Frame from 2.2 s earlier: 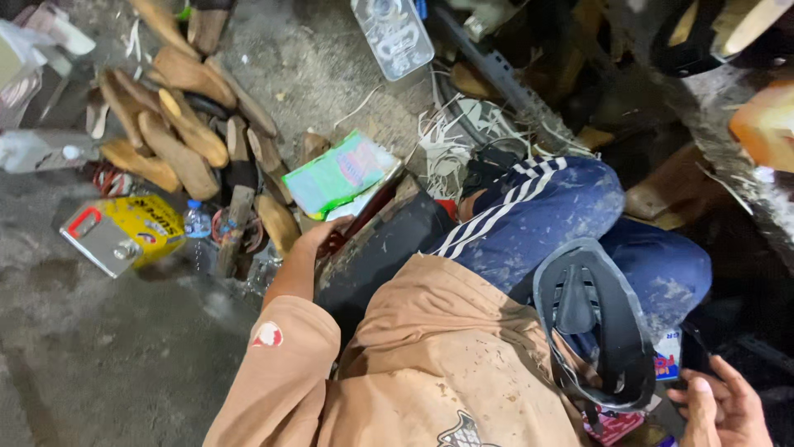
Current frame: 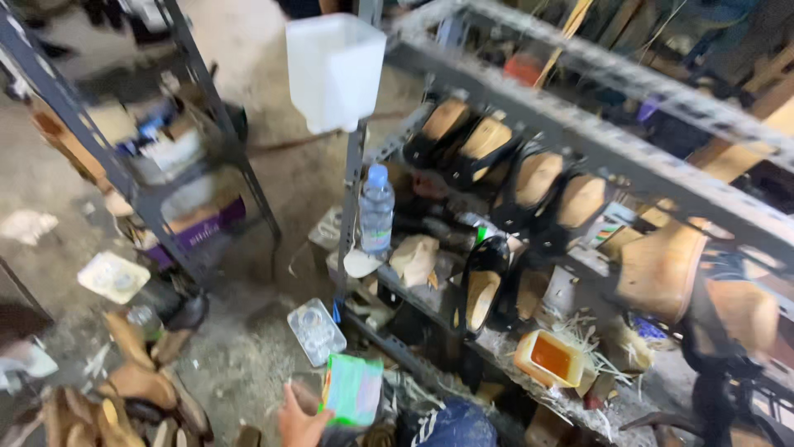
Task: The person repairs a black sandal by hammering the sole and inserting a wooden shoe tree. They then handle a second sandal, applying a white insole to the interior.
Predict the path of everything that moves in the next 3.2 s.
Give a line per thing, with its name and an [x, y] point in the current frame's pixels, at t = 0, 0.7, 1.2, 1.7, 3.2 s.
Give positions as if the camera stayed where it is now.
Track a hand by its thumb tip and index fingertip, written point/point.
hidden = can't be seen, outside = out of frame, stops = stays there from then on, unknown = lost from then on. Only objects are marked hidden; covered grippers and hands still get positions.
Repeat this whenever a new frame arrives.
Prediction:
metal sheet with green plastic wrapper cover: [351, 389] outside outside outside outside
left hand: [333, 413]/[283, 393] outside outside outside outside/[502, 446]

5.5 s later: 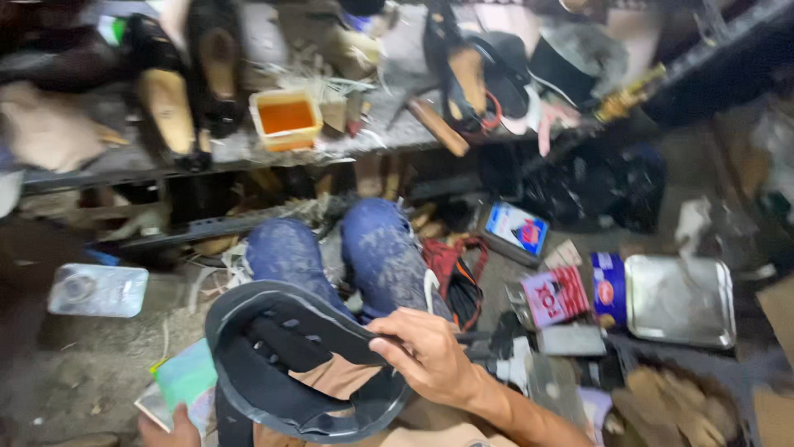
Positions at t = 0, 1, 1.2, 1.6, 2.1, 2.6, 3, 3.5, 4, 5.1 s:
black sandal upper: [308, 358] [359, 343] [355, 339] [354, 338] [342, 319] [392, 297] [403, 293] [399, 293] [395, 280] [415, 290]
white U-shaped insert strip: [431, 289] [431, 289] [431, 289] [431, 289] [431, 289] [482, 222] [383, 232] [388, 236] [389, 239] [367, 322]
right hand: [374, 347]/[368, 336] [370, 302]/[365, 301] [365, 302]/[356, 305] [359, 303]/[351, 305] [459, 282]/[449, 269] [521, 269]/[524, 260] [421, 258]/[420, 252] [423, 261]/[423, 259] [424, 265]/[423, 264] [380, 326]/[388, 314]

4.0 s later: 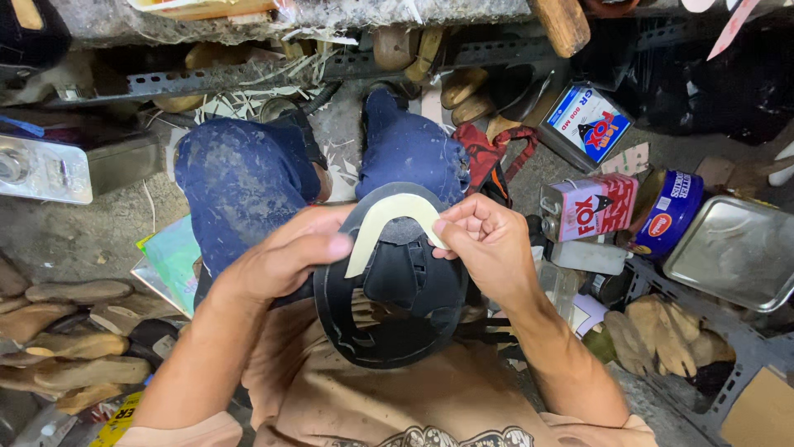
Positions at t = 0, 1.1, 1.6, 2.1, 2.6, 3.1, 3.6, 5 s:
black sandal upper: [391, 276] [417, 297] [409, 295] [407, 301] [405, 283] [386, 271] [384, 270] [395, 333]
white U-shaped insert strip: [392, 207] [345, 336] [339, 354] [342, 360] [331, 301] [308, 280] [303, 278] [377, 262]
left hand: [358, 249]/[398, 246] [342, 345]/[344, 318] [324, 342]/[332, 323] [342, 346]/[345, 337] [309, 347]/[308, 302] [306, 343]/[323, 332] [302, 316]/[313, 329] [342, 304]/[351, 279]
right hand: [440, 231]/[439, 227] [358, 356]/[372, 337] [378, 364]/[388, 336] [366, 357]/[373, 357] [353, 343]/[357, 338] [337, 312]/[348, 312] [351, 297]/[352, 299] [410, 317]/[434, 223]

